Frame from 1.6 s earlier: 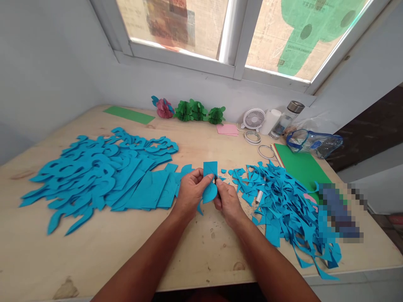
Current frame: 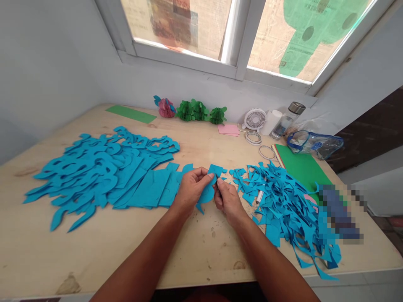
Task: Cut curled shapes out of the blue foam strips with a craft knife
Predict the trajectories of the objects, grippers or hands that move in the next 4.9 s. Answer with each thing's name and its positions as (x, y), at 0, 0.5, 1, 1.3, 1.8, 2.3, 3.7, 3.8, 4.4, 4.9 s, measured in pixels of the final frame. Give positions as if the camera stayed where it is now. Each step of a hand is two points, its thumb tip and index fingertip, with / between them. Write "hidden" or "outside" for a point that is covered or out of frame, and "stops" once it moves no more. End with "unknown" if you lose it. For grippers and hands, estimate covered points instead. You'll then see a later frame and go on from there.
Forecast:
blue foam strip with curled outline: (211, 184) (210, 186) (210, 189) (209, 191) (208, 192) (208, 193) (206, 196) (206, 196) (205, 185) (207, 173)
small dark craft snips: (217, 181) (217, 183) (217, 185) (217, 186) (217, 186) (217, 186) (217, 185) (217, 185) (217, 180) (235, 177)
left hand: (217, 175)/(213, 180) (216, 174)/(213, 181) (217, 177)/(212, 181) (217, 177)/(213, 181) (217, 176)/(213, 180) (216, 176)/(213, 181) (217, 178)/(213, 186) (217, 178)/(213, 185) (209, 168)/(206, 171) (219, 179)/(214, 184)
right hand: (218, 178)/(213, 194) (218, 178)/(217, 196) (219, 178)/(220, 196) (218, 178)/(220, 197) (217, 178)/(217, 196) (218, 178)/(214, 195) (217, 178)/(220, 197) (217, 178)/(220, 196) (211, 183)/(210, 192) (223, 176)/(226, 181)

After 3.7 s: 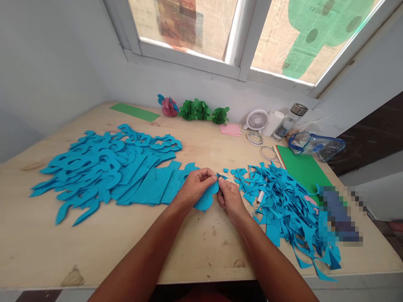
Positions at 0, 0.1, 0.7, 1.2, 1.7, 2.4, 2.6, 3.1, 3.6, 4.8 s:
blue foam strip with curled outline: (208, 195) (208, 194) (207, 183) (210, 172) (205, 166) (210, 169) stops
small dark craft snips: (219, 184) (219, 184) (219, 179) (237, 176) (222, 188) stops
left hand: (219, 177)/(215, 185) (219, 177)/(216, 184) (212, 167)/(208, 170) (221, 178)/(216, 183) (213, 169)/(212, 173) (219, 171)/(214, 185) (219, 171)/(213, 186) (218, 171)/(213, 185) (218, 171)/(212, 186) (220, 175)/(217, 181)
right hand: (219, 177)/(222, 196) (220, 177)/(222, 195) (214, 182)/(212, 190) (225, 176)/(228, 181) (222, 178)/(214, 190) (224, 176)/(215, 189) (223, 176)/(215, 188) (223, 177)/(215, 189) stops

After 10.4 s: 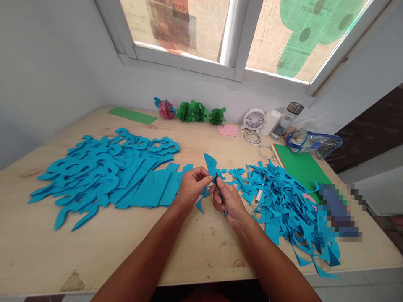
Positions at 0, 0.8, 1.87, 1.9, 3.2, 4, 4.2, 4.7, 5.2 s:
blue foam strip with curled outline: (212, 168) (211, 169) (216, 169) (216, 169) (218, 170) (219, 172) (219, 172) (219, 174) (219, 176)

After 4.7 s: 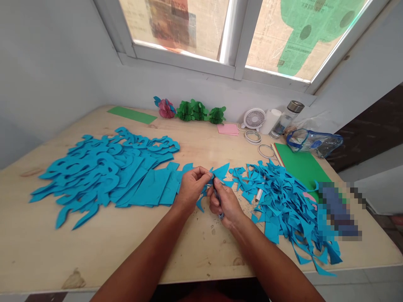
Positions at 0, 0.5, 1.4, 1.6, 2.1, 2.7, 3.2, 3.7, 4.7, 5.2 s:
blue foam strip with curled outline: (219, 173) (219, 175) (218, 176) (218, 176) (219, 174) (222, 176) (217, 181) (210, 173) (211, 162) (217, 167)
small dark craft snips: (216, 193) (217, 192) (217, 192) (216, 192) (217, 192) (235, 177) (231, 178) (232, 175) (223, 187) (217, 189)
left hand: (214, 176)/(210, 180) (214, 176)/(212, 181) (214, 176)/(211, 182) (213, 177)/(211, 182) (214, 177)/(213, 182) (220, 178)/(216, 179) (216, 174)/(218, 172) (213, 174)/(209, 175) (207, 169)/(204, 169) (212, 171)/(210, 177)
right hand: (216, 178)/(209, 193) (215, 177)/(209, 192) (214, 178)/(209, 193) (215, 178)/(209, 193) (216, 177)/(211, 193) (225, 174)/(228, 180) (220, 180)/(225, 185) (223, 174)/(223, 179) (223, 173)/(213, 184) (216, 177)/(211, 190)

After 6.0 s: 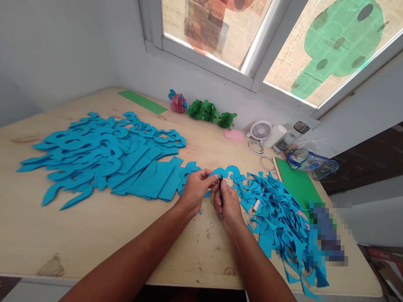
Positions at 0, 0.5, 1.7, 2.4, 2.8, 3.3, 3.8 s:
small dark craft snips: (221, 193) (221, 192) (221, 187) (221, 181) (220, 186) stops

